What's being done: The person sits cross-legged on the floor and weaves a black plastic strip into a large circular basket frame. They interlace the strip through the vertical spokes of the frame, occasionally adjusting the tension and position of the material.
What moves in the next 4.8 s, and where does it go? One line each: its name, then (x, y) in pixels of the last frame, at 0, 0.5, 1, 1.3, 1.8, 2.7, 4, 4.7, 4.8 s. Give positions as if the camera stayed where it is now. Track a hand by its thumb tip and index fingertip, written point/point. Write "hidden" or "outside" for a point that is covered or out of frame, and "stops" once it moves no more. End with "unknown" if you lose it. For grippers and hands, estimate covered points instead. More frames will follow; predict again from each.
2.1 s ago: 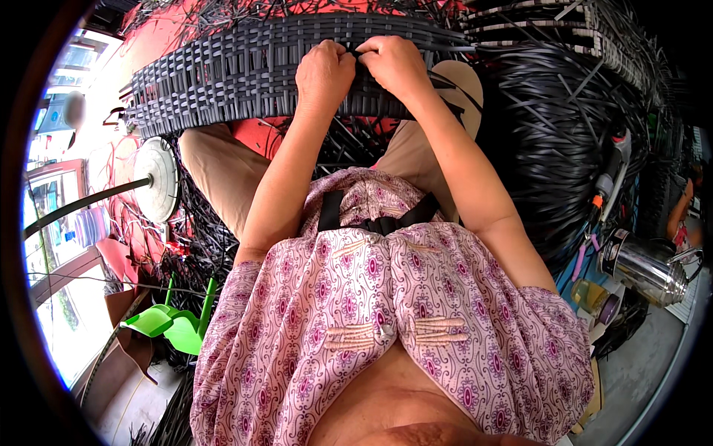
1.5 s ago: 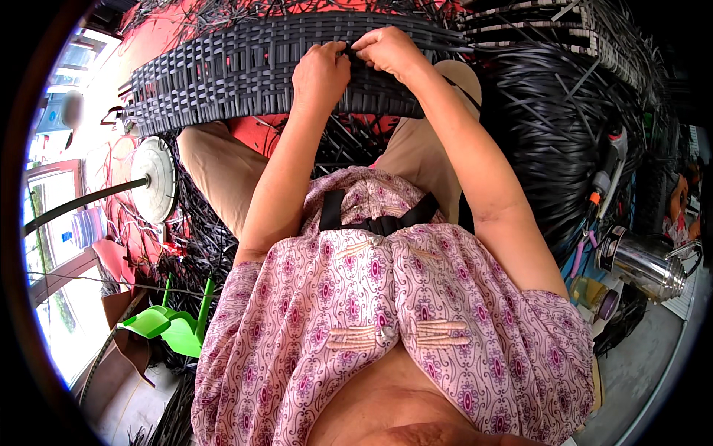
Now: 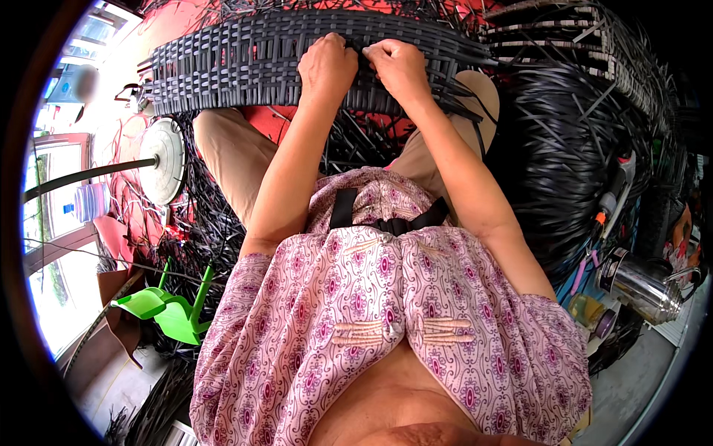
black woven wicker panel: (329, 61) (330, 63) (329, 60) (319, 61) (316, 59) (315, 60) (308, 60) stops
black plastic weaving strip: (359, 49) (355, 50) (347, 50) (311, 42) (331, 44) (322, 45) (306, 45) stops
left hand: (348, 49)/(340, 43) (343, 47)/(340, 42) (339, 51)/(336, 49) (294, 39)/(294, 42) (323, 48)/(310, 42) (316, 47)/(315, 42) (295, 47)/(286, 47) stops
right hand: (367, 48)/(368, 55) (359, 49)/(360, 49) (352, 48)/(359, 47) (330, 43)/(338, 25) (337, 42)/(340, 44) (328, 49)/(326, 44) (309, 43)/(310, 44) (314, 50)/(313, 48) (313, 53)/(313, 52)

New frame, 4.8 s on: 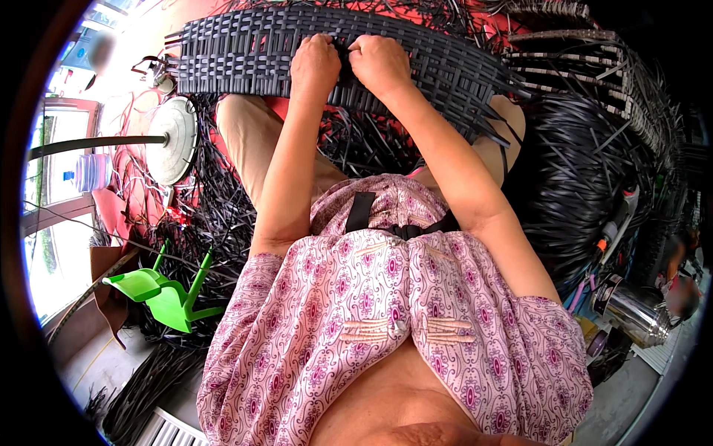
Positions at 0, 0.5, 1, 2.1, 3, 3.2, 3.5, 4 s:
black woven wicker panel: (348, 59) (338, 55) (335, 60) (325, 56) (330, 57) stops
black plastic weaving strip: (345, 47) (337, 47) (336, 50) (319, 36) (324, 38) (326, 38) (325, 41) (321, 42)
left hand: (331, 43)/(328, 39) (331, 49)/(328, 47) (325, 46)/(323, 51) (310, 45)/(301, 40) (312, 46)/(301, 42) (313, 45)/(303, 42) (307, 43)/(301, 41) (307, 43)/(303, 43)
right hand: (355, 52)/(354, 51) (349, 51)/(345, 50) (348, 47)/(351, 48) (330, 29)/(329, 36) (336, 40)/(336, 40) (337, 39)/(337, 39) (336, 41)/(337, 42) (334, 47)/(335, 45)

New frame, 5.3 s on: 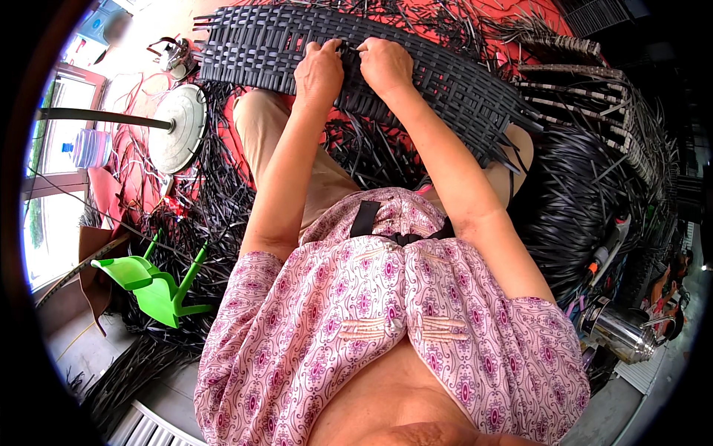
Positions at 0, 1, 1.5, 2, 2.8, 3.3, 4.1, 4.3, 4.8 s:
black woven wicker panel: (362, 69) (353, 69) (346, 68) (350, 69) (347, 71) (347, 70) (347, 70) (345, 68) (361, 74)
black plastic weaving strip: (352, 48) (295, 44) (309, 19) (330, 44) (329, 46) (325, 49) (321, 51) (308, 50) hidden
left hand: (338, 54)/(335, 45) (255, 34)/(253, 37) (294, 21)/(294, 21) (320, 52)/(312, 49) (317, 52)/(312, 50) (312, 50)/(313, 45) (315, 50)/(311, 50) (300, 45)/(299, 47) (211, 43)/(207, 45)
right hand: (361, 52)/(361, 50) (343, 54)/(344, 36) (331, 25)/(324, 29) (340, 43)/(339, 43) (342, 49)/(340, 45) (338, 48)/(341, 51) (329, 50)/(333, 48) (314, 54)/(327, 42) (500, 113)/(510, 108)

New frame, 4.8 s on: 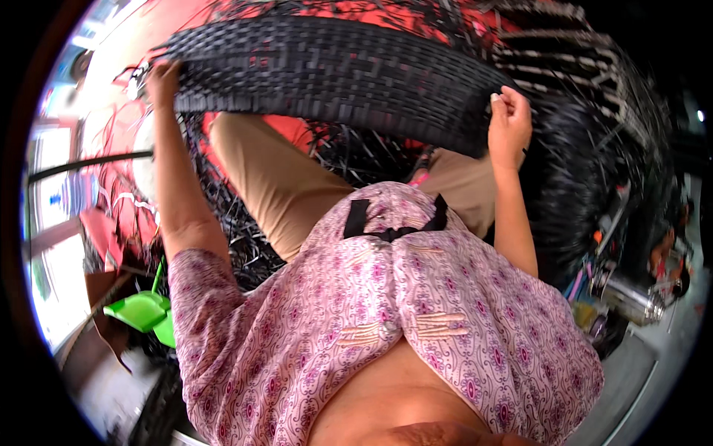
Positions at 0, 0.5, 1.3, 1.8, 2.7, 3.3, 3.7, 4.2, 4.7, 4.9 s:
black woven wicker panel: (340, 71) (370, 62) (414, 94) (414, 94) (408, 91) (415, 90) (412, 91) stops
black plastic weaving strip: hidden hidden hidden (407, 154) (406, 94) (395, 91) (389, 87) (391, 88) (383, 90) (374, 88)
left hand: (177, 62)/(174, 65) (190, 73)/(190, 74) (274, 163)/(266, 162) (388, 156)/(385, 148) (385, 90)/(370, 92) (383, 95)/(362, 87) (380, 95)/(363, 87) (376, 94)/(364, 87) (371, 93)/(365, 92) (357, 93)/(356, 93)
right hand: (492, 95)/(501, 88) (511, 76)/(511, 77) (442, 86)/(444, 53) (425, 155)/(421, 144) (426, 105)/(422, 103) (415, 97)/(412, 96) (410, 86)/(404, 86) (407, 86)/(405, 87) (395, 87)/(398, 83) (392, 96)/(390, 77)

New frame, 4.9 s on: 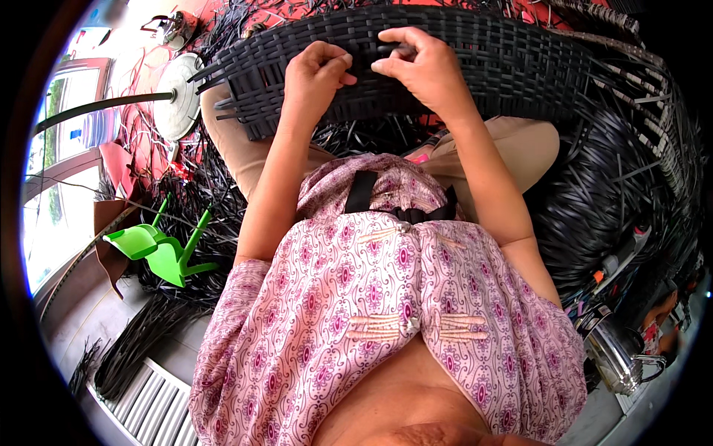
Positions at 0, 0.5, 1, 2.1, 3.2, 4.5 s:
black woven wicker panel: (398, 60) (382, 61) (370, 65) (390, 62) (388, 64) (372, 66)
black plastic weaving strip: (365, 54) (332, 60) (267, 119) (357, 58) (353, 57) (278, 79)
left hand: (347, 57)/(347, 58) (287, 77)/(291, 78) (244, 134)/(242, 130) (346, 59)/(329, 55) (340, 61)/(331, 53) (235, 93)/(236, 95)
right hand: (383, 64)/(385, 44) (388, 45)/(375, 40) (288, 122)/(281, 101) (368, 63)/(371, 65) (362, 59)/(364, 56) (347, 62)/(333, 46)

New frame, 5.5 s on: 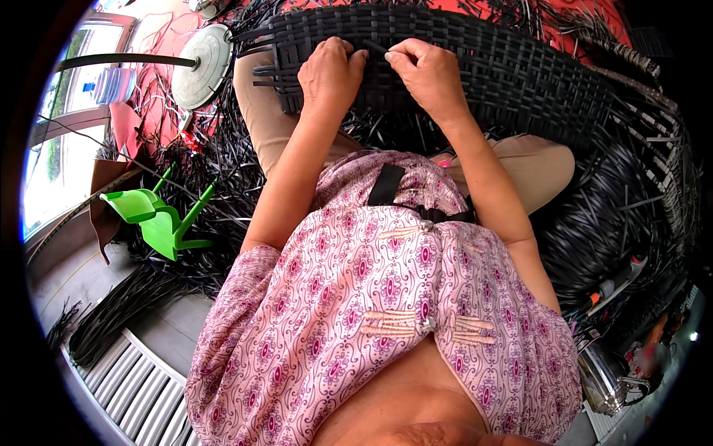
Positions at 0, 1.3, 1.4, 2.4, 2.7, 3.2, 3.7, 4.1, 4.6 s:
black plastic weaving strip: (375, 49) (363, 48) (363, 48) (317, 53) (270, 71) (337, 62) (344, 53) (339, 50) (333, 50)
left hand: (364, 52)/(345, 52) (353, 56)/(351, 42) (353, 57)/(352, 46) (284, 60)/(284, 61) (233, 83)/(233, 79) (313, 61)/(313, 58) (326, 51)/(317, 51) stops
right hand: (390, 54)/(394, 57) (378, 48)/(375, 44) (378, 47)/(374, 44) (366, 60)/(355, 40) (309, 74)/(303, 52) (357, 74)/(361, 70) (358, 62)/(360, 59) (354, 55)/(353, 52) (346, 54)/(343, 49)

